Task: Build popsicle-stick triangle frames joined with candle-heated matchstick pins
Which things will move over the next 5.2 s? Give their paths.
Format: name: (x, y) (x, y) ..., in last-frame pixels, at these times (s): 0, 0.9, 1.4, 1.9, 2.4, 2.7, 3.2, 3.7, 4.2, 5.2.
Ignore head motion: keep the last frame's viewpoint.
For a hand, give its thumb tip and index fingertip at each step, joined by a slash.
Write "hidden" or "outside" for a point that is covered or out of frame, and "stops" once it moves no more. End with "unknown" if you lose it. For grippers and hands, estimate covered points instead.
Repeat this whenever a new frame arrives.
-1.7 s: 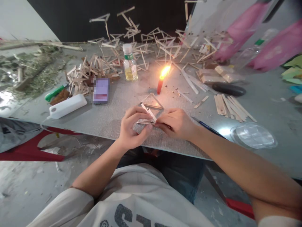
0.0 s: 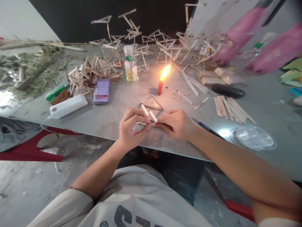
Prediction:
left hand: (153, 124)/(150, 123) (155, 123)/(147, 118) (153, 123)/(148, 117) (137, 118)/(139, 125) (152, 124)/(150, 118) (151, 122)/(150, 120) (143, 128)/(144, 129) (138, 120)/(143, 122) (144, 123)/(140, 116) (145, 120)/(142, 114)

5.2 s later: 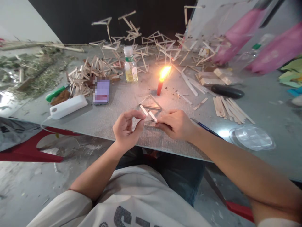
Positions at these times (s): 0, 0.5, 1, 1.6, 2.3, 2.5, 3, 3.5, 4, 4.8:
left hand: (145, 120)/(141, 114) (148, 122)/(144, 114) (151, 125)/(148, 116) (154, 124)/(147, 117) (152, 124)/(151, 119) (154, 127)/(152, 118) (150, 126)/(152, 120) (151, 124)/(153, 122) (154, 125)/(154, 122) (155, 125)/(154, 123)
right hand: (156, 125)/(157, 126) (156, 126)/(156, 126) (156, 125)/(157, 126) (156, 125)/(157, 126) (156, 125)/(157, 126) (156, 126)/(157, 126) (157, 123)/(152, 119) (155, 121)/(154, 124) (154, 120)/(153, 122) (159, 123)/(157, 121)

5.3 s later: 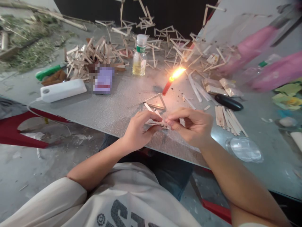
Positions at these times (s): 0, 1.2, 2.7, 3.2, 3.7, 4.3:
left hand: (162, 126)/(161, 123) (165, 130)/(162, 126) (163, 125)/(164, 125) (149, 132)/(154, 134) (156, 128)/(156, 124) (176, 129)/(162, 126)
right hand: (168, 122)/(168, 122) (162, 127)/(161, 128) (162, 127)/(164, 131) (161, 129)/(162, 131) (161, 128)/(161, 129) (162, 129)/(164, 132)

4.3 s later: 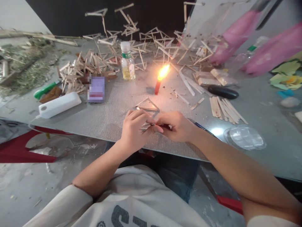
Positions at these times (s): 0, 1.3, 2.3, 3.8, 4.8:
popsicle-stick triangle frame assembly: (147, 112) (148, 113) (148, 115) (149, 117) (146, 124)
left hand: (166, 127)/(154, 126) (160, 130)/(154, 124) (164, 129)/(153, 125) (154, 135)/(149, 113) (138, 105)/(142, 106)
right hand: (155, 129)/(158, 131) (156, 129)/(158, 132) (156, 129)/(158, 132) (154, 134)/(156, 130) (158, 111)/(158, 119)

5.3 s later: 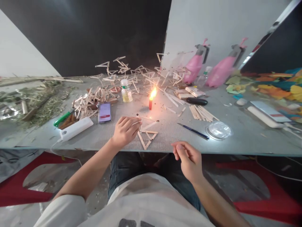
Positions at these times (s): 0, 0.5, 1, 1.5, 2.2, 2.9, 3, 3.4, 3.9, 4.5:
popsicle-stick triangle frame assembly: (146, 132) (146, 131) (146, 132) (147, 132) (146, 132) (145, 132) (146, 131) (146, 132) (145, 128) (144, 119)
left hand: (138, 125)/(143, 125) (137, 128)/(141, 128) (138, 131)/(143, 129) (137, 132)/(141, 131) (137, 136)/(141, 133) (135, 130)/(131, 122) (137, 128)/(131, 115) (146, 134)/(145, 131) (145, 129)/(143, 128) (143, 121)/(142, 122)
right hand: (178, 144)/(172, 146) (180, 160)/(175, 158) (174, 159)/(170, 157) (172, 161)/(169, 157) (155, 139)/(152, 140) (142, 131)/(148, 142) (143, 131)/(148, 142) (144, 131)/(149, 142) (156, 129)/(152, 137) (155, 123)/(154, 122)

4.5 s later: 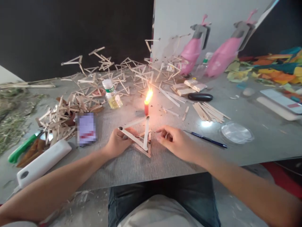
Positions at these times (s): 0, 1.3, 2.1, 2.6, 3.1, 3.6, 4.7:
popsicle-stick triangle frame assembly: (140, 136) (139, 139) (139, 136) (138, 136) (136, 131) stops
short translucent glue stick: (172, 112) (172, 112) (172, 112) (172, 112) (172, 113) (176, 107) (159, 103)
left hand: (140, 139)/(138, 139) (138, 139)/(139, 139) (139, 140)/(140, 135) (138, 139)/(139, 136) (134, 135)/(134, 134) stops
right hand: (157, 139)/(155, 137) (151, 141)/(149, 143) (154, 159)/(144, 154) (157, 160)/(147, 157) (170, 113)/(173, 115) (176, 110)/(176, 112) (164, 107)/(161, 108)

